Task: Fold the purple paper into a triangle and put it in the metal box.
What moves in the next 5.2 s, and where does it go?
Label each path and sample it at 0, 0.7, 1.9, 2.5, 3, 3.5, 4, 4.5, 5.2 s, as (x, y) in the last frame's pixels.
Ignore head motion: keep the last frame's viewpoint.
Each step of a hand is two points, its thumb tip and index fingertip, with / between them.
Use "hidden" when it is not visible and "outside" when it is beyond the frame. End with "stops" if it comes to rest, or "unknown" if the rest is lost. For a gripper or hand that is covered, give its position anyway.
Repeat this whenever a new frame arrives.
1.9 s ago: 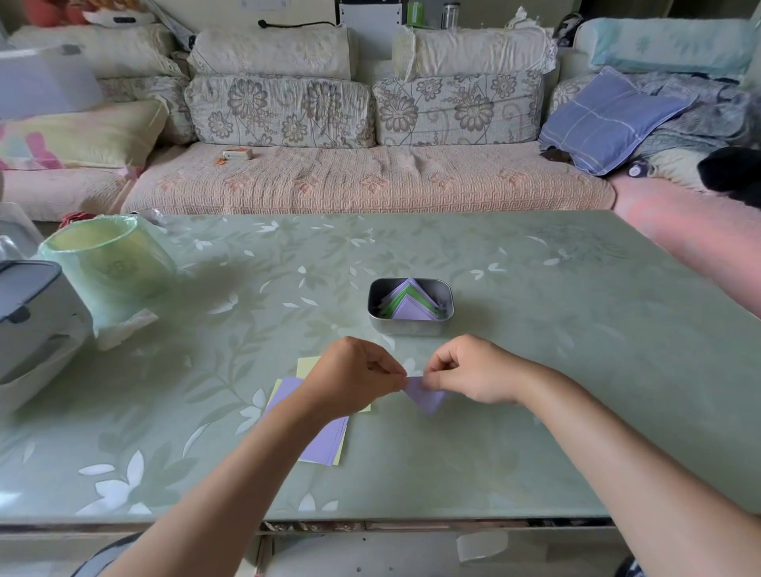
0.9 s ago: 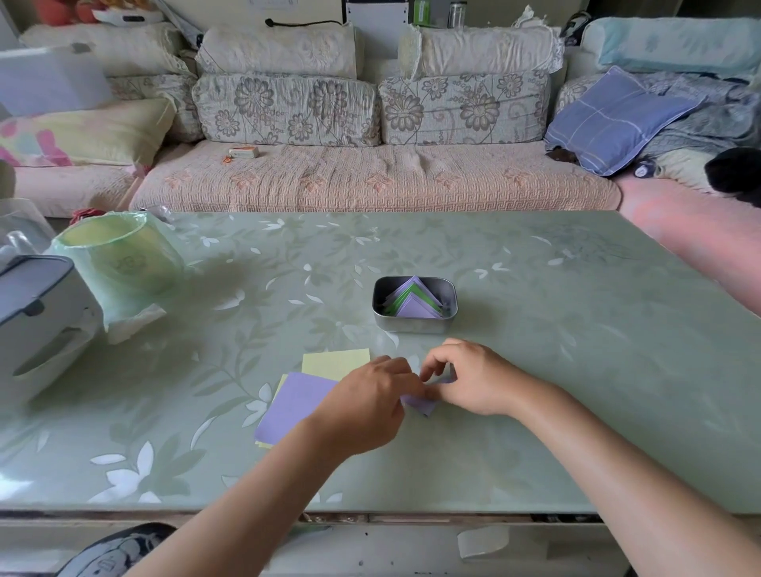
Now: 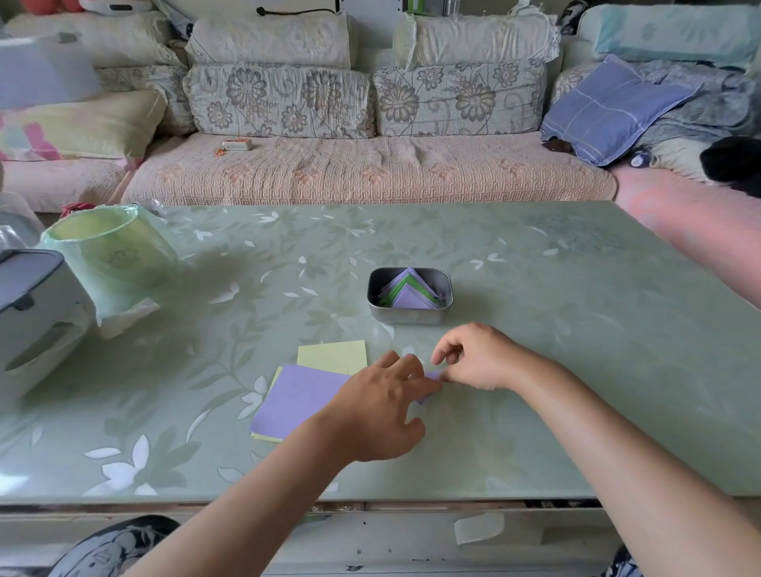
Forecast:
purple paper folded into a small triangle: (429, 382) (426, 385) (423, 386) (410, 365) (409, 371) (395, 345) (398, 346) (399, 359) (410, 331)
left hand: (418, 417)/(436, 392) (415, 413)/(435, 396) (434, 403)/(430, 372) (406, 353)/(407, 361) (400, 351)/(406, 358) (381, 329)/(386, 336) (382, 334)/(392, 335) (385, 347)/(391, 349) (394, 324)/(399, 332)
right hand: (432, 377)/(435, 365) (432, 377)/(436, 361) (457, 355)/(435, 364) (420, 353)/(426, 356) (417, 345)/(416, 349) (442, 340)/(447, 346) (423, 330)/(425, 341) (419, 338)/(419, 346) (430, 328)/(431, 338)

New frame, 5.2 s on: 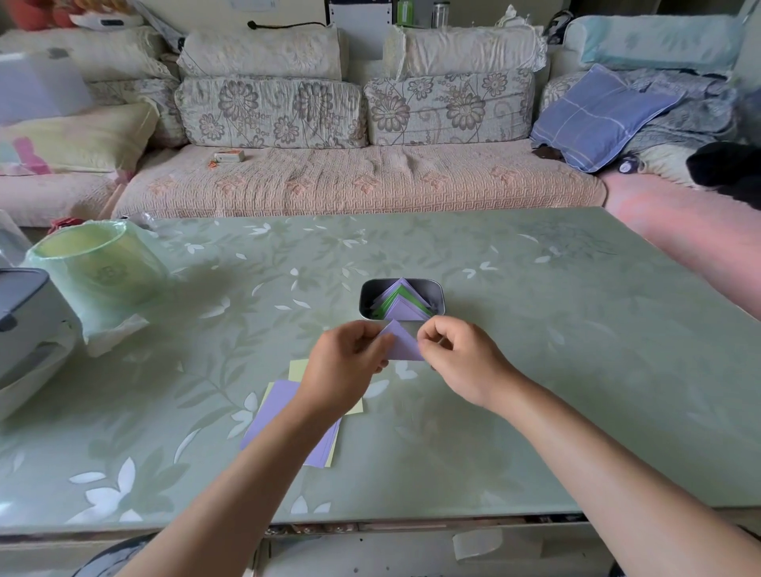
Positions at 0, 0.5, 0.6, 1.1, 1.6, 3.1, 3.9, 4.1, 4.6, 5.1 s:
purple paper folded into a small triangle: (402, 344) (414, 367) (413, 370) (416, 354) (414, 364) (396, 342) (405, 303) (404, 311) (395, 310) hidden
left hand: (385, 338)/(390, 346) (398, 351)/(402, 358) (397, 351)/(400, 359) (369, 351)/(373, 363) (400, 351)/(403, 350) (379, 342)/(379, 349) (380, 337)/(362, 302) (381, 334)/(360, 301) (379, 336)/(362, 304) (324, 371)/(315, 324)
right hand: (422, 340)/(423, 351) (408, 344)/(414, 352) (408, 346)/(414, 353) (423, 333)/(425, 340) (408, 339)/(411, 348) (407, 330)/(409, 339) (417, 296)/(416, 294) (414, 312)/(414, 311) (399, 311)/(420, 309) (352, 332)/(353, 324)

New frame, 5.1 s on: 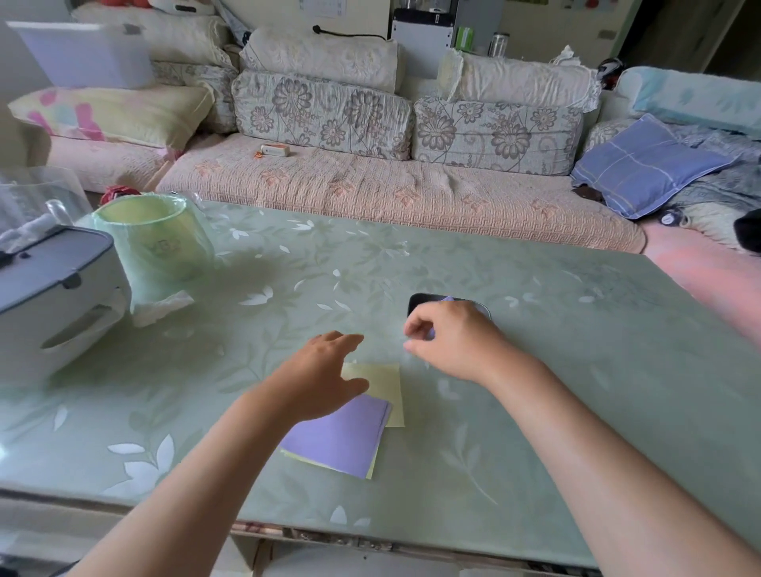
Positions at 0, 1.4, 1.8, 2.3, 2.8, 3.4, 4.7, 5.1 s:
purple square paper sheet: (339, 432) (337, 413) (389, 378) (419, 368) (450, 380) (457, 380) stops
left hand: (370, 379)/(364, 329) (351, 360)/(349, 353) (372, 358)/(351, 366) (400, 350)/(402, 352) (422, 370)/(429, 383) (441, 369)/(441, 371) (436, 363)/(441, 341) (440, 359)/(448, 342)
right hand: (405, 343)/(406, 335) (379, 378)/(382, 378) (428, 364)/(428, 375) (437, 396)/(428, 385) (452, 378)/(467, 389) (452, 370)/(459, 357) (461, 365)/(464, 381) (462, 362)/(455, 371)

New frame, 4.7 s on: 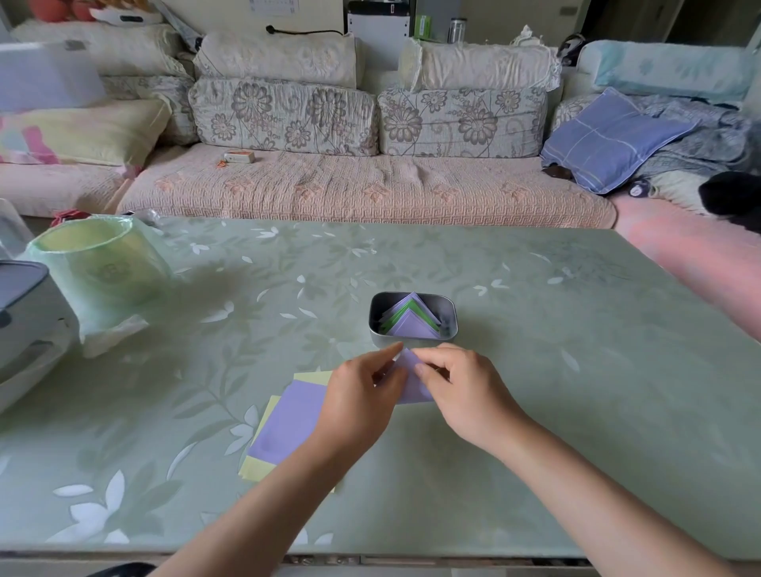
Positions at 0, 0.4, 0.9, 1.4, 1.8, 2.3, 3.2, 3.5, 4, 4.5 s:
purple square paper sheet: (410, 378) (411, 379) (417, 407) (417, 404) (418, 406) (416, 406) (419, 407) (414, 411) (412, 414) (426, 405)
left hand: (395, 364)/(400, 341) (398, 360)/(406, 342) (415, 379)/(404, 356) (408, 409)/(418, 420) (414, 418)/(430, 414) (412, 452)/(411, 438) (416, 448)/(426, 426) (393, 446)/(389, 444) (373, 438)/(369, 443) (438, 455)/(433, 420)
right hand: (422, 363)/(426, 379) (422, 361)/(417, 370) (420, 379)/(434, 400) (413, 375)/(432, 398) (417, 388)/(416, 396) (416, 403)/(412, 393) (447, 452)/(448, 457) (451, 449)/(435, 442) (451, 446)/(430, 435) (442, 443)/(428, 431)

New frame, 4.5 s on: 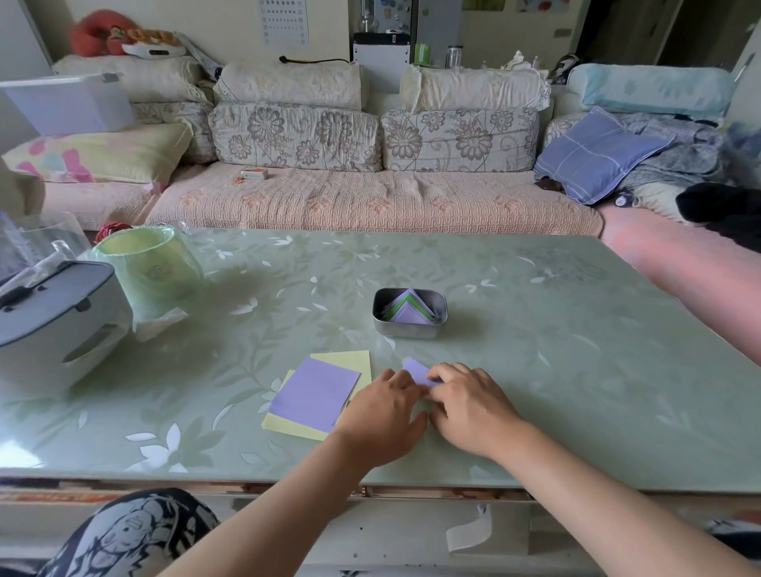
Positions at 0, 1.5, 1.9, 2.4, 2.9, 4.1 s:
purple square paper sheet: (419, 375) (425, 381) (419, 379) (418, 381) (411, 348) (412, 367)
left hand: (427, 409)/(425, 388) (414, 377)/(409, 380) (419, 385)/(419, 375) (421, 389)/(416, 348) (408, 353)/(385, 365) (412, 350)/(412, 354)
right hand: (432, 405)/(421, 398) (426, 392)/(428, 361) (425, 391)/(434, 369) (434, 390)/(429, 369) (421, 374)/(418, 336) (420, 352)/(420, 356)

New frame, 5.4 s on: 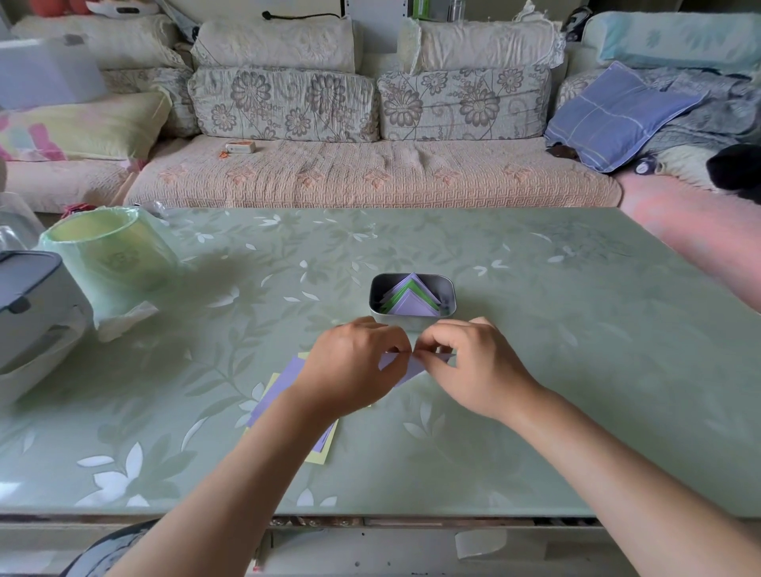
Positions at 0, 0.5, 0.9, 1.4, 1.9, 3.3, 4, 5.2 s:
purple square paper sheet: (410, 364) (415, 355) (411, 366) (395, 361) (411, 358) (423, 341) (416, 371) (418, 375)
left hand: (403, 351)/(401, 359) (356, 340)/(363, 343) (411, 349)/(408, 356) (389, 341)/(389, 350) (398, 346)/(402, 351) (404, 341)/(396, 327) (419, 347)/(416, 348) (417, 349)/(418, 358)
right hand: (419, 353)/(423, 360) (443, 340)/(445, 348) (428, 348)/(427, 355) (439, 345)/(441, 350) (433, 333)/(433, 343) (429, 329)/(451, 352) (418, 348)/(430, 360) (420, 349)/(428, 358)

